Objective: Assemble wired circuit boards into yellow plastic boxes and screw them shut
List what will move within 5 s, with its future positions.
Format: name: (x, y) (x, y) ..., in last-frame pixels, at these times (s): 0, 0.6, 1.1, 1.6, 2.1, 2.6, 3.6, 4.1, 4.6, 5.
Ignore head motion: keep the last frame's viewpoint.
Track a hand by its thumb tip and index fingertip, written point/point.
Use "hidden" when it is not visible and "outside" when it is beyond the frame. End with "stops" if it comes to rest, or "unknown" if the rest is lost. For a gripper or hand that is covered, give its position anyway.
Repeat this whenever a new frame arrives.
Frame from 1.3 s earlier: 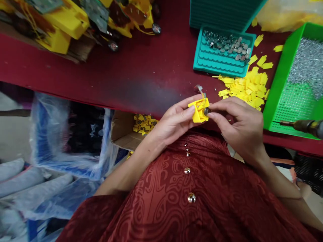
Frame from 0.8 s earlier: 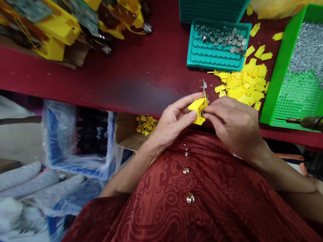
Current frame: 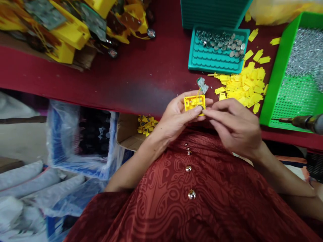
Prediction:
yellow plastic box: (195, 105) (197, 118) (183, 111) (174, 110) (182, 115) (184, 114) (197, 99) (222, 108) (235, 104) (238, 102)
small wired circuit board: (202, 85) (205, 93) (182, 92) (172, 126) (184, 114) (184, 117) (197, 99) (222, 108) (235, 104) (238, 102)
grey electric screwdriver: (310, 124) (310, 124) (310, 124) (310, 124) (310, 124) (310, 124) (310, 124) outside outside outside
left hand: (211, 108)/(202, 95) (214, 122)/(208, 107) (191, 104)/(190, 101) (180, 112)/(182, 98) (180, 119)/(187, 99) (193, 125)/(192, 102) (201, 96)/(203, 81) (236, 108)/(225, 93) (253, 105)/(236, 93) (257, 103)/(240, 90)
right hand: (212, 117)/(201, 113) (219, 88)/(210, 96) (189, 96)/(192, 98) (182, 126)/(175, 133) (193, 111)/(190, 112) (191, 113)/(193, 120) unknown

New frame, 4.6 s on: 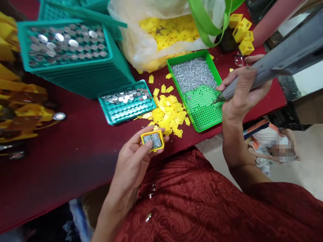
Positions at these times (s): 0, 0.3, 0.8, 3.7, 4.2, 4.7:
yellow plastic box: (153, 141) (154, 138) (152, 139) (167, 145) (136, 147) (114, 153)
small wired circuit board: (153, 141) (154, 138) (152, 139) (167, 145) (136, 147) hidden
grey electric screwdriver: (273, 64) (265, 66) (257, 68) hidden (216, 100) (227, 109)
left hand: (162, 136)/(155, 127) (164, 133)/(155, 124) (162, 134)/(154, 123) (168, 146)/(171, 143) (133, 148)/(138, 130) (110, 147)/(123, 142)
right hand: (197, 92)/(208, 56) (225, 61)/(231, 34) (177, 121)/(188, 86) unknown

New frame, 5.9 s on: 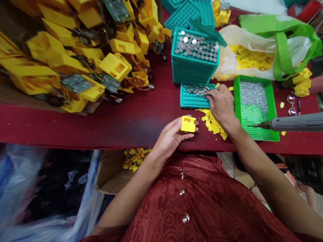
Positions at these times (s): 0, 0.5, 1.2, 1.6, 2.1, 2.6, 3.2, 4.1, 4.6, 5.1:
yellow plastic box: (188, 124) (187, 122) (189, 121) (190, 122) (182, 125) (182, 122) (185, 122) (189, 124) (193, 127) (195, 130)
silver button cell: hidden (200, 111) (199, 118) hidden hidden hidden hidden hidden (189, 125) (191, 128)
silver button cell: hidden hidden hidden hidden hidden hidden (187, 120) (188, 123) (191, 124) (193, 128)
left hand: (186, 119)/(191, 117) (187, 118)/(188, 112) (189, 118)/(191, 113) (193, 120)/(192, 113) (185, 119)/(185, 117) (183, 118)/(182, 114) (188, 120)/(186, 114) (190, 128)/(187, 117) (196, 129)/(194, 120) (200, 131)/(198, 122)
right hand: (208, 96)/(205, 97) (201, 108)/(200, 111) (197, 117)/(193, 116) (190, 122)/(191, 124) (217, 96)/(216, 98) (202, 98)/(203, 100) (187, 120)/(185, 121) (189, 124)/(195, 118) (195, 125)/(203, 118) (200, 125)/(200, 127)

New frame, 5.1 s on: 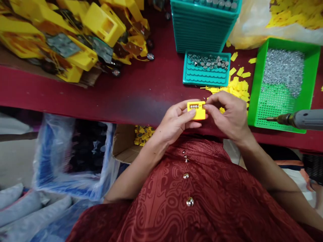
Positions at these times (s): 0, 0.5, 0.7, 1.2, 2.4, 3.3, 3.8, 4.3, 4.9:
yellow plastic box: (196, 110) (186, 101) (186, 103) (185, 102) (193, 104) (193, 112) (203, 110) (221, 114) (245, 128)
grey electric screwdriver: (305, 120) (305, 120) (305, 120) (305, 120) (305, 120) (305, 120) (305, 120) hidden outside
yellow battery cover: hidden hidden hidden (205, 98) (194, 101) (194, 106) (204, 107) (222, 110) hidden
silver button cell: (192, 107) (181, 98) (182, 100) (180, 100) hidden hidden hidden hidden hidden
silver button cell: (195, 107) (185, 98) (185, 99) (183, 100) hidden hidden hidden hidden hidden
left hand: (202, 111)/(202, 102) (190, 100)/(190, 94) (191, 100)/(191, 94) (189, 102)/(188, 95) (195, 107)/(193, 92) (200, 111)/(195, 104) (214, 119)/(203, 103) (235, 122)/(221, 106) (241, 131)/(253, 128)
right hand: (204, 105)/(203, 107) (220, 115)/(216, 112) (217, 111)/(212, 111) (207, 100)/(203, 103) (197, 102)/(200, 103) (192, 111)/(191, 108) (202, 112)/(205, 106) (318, 126)/outside outside

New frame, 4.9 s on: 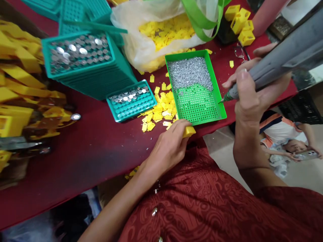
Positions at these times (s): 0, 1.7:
yellow plastic box: (188, 132) (156, 136)
grey electric screwdriver: (278, 62) (250, 73)
left hand: (186, 135)/(193, 128) (160, 130)/(158, 126)
right hand: (238, 65)/(251, 54) (186, 83)/(195, 69)

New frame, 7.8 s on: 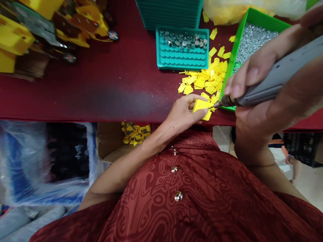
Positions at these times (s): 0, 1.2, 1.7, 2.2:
yellow plastic box: (202, 109) (204, 109) (177, 97) (163, 105)
grey electric screwdriver: hidden hidden (278, 57) (295, 64)
yellow battery cover: (203, 105) (205, 105) (177, 91) (162, 99)
left hand: (208, 111)/(207, 103) (208, 111)/(209, 106) (181, 100)/(185, 90) (165, 106)/(167, 89)

